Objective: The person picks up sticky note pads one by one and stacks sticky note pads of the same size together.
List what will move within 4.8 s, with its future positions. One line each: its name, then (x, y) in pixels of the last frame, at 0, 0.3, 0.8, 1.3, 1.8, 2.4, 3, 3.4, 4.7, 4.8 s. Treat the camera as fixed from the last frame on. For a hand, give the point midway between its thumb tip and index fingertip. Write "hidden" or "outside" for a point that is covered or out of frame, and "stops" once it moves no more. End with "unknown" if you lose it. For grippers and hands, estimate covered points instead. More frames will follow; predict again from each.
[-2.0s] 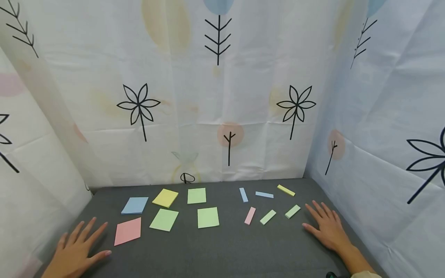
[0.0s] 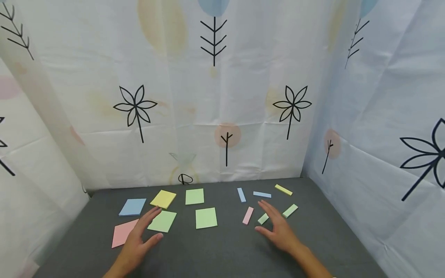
left hand: (159, 223) (164, 220) (180, 220) (191, 222) (198, 221) (198, 225) stops
right hand: (256, 217) (247, 216) (232, 215) (220, 217) (213, 219) (210, 223) stops

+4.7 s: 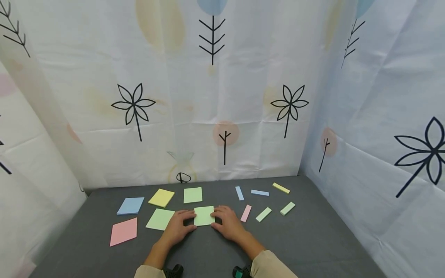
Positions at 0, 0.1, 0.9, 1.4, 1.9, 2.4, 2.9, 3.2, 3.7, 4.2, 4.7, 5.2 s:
green square sticky note pad: (193, 195) (193, 195) (193, 195) (193, 195) (193, 195) (189, 197) (185, 202) stops
left hand: (195, 223) (195, 223) (190, 208) (186, 204) (186, 207) (184, 211) (181, 213) (180, 211) (180, 209) (179, 208) (176, 203) (175, 203)

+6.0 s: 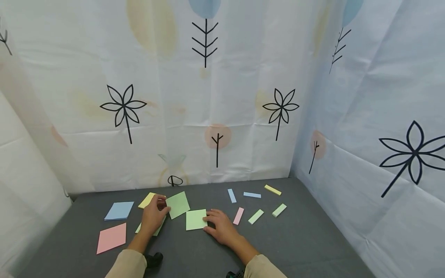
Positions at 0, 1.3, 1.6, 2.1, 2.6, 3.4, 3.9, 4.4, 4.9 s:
green square sticky note pad: (177, 205) (186, 218) (187, 218) (193, 218) (196, 219) stops
left hand: (165, 204) (173, 214) (176, 216) (182, 218) (185, 218) (184, 222) (172, 221) (159, 228) (159, 231)

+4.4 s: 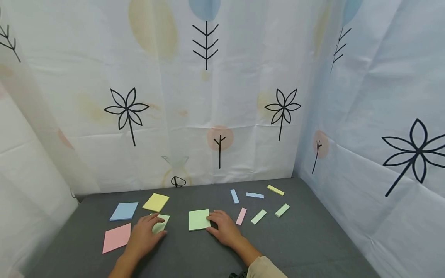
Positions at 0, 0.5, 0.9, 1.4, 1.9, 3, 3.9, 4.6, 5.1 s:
green square sticky note pad: (156, 224) (157, 223) (164, 221) (172, 218) (171, 219) (171, 219) (171, 219) (172, 218) (174, 217)
left hand: (163, 229) (163, 232) (170, 229) (174, 223) (172, 221) (164, 222) (162, 225) (161, 225) (162, 220)

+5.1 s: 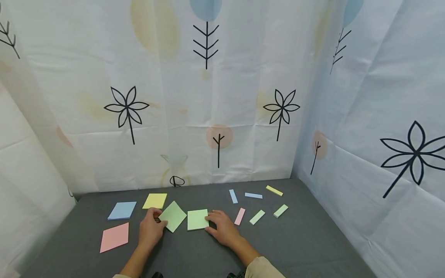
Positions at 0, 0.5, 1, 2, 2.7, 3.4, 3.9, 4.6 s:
green square sticky note pad: (172, 216) (173, 215) (182, 218) (195, 217) stops
left hand: (160, 220) (161, 215) (171, 216) (184, 215) (186, 222) (188, 222) (187, 221) (173, 214)

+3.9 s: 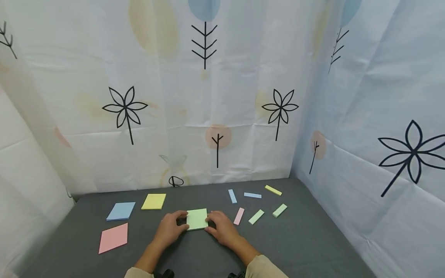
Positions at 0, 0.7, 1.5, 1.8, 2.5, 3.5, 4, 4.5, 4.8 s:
yellow square sticky note pad: (154, 202) (154, 202) (154, 202) (154, 202) (159, 212) (161, 214) stops
left hand: (186, 221) (172, 214) (158, 211) (158, 212) (161, 223) (161, 221) stops

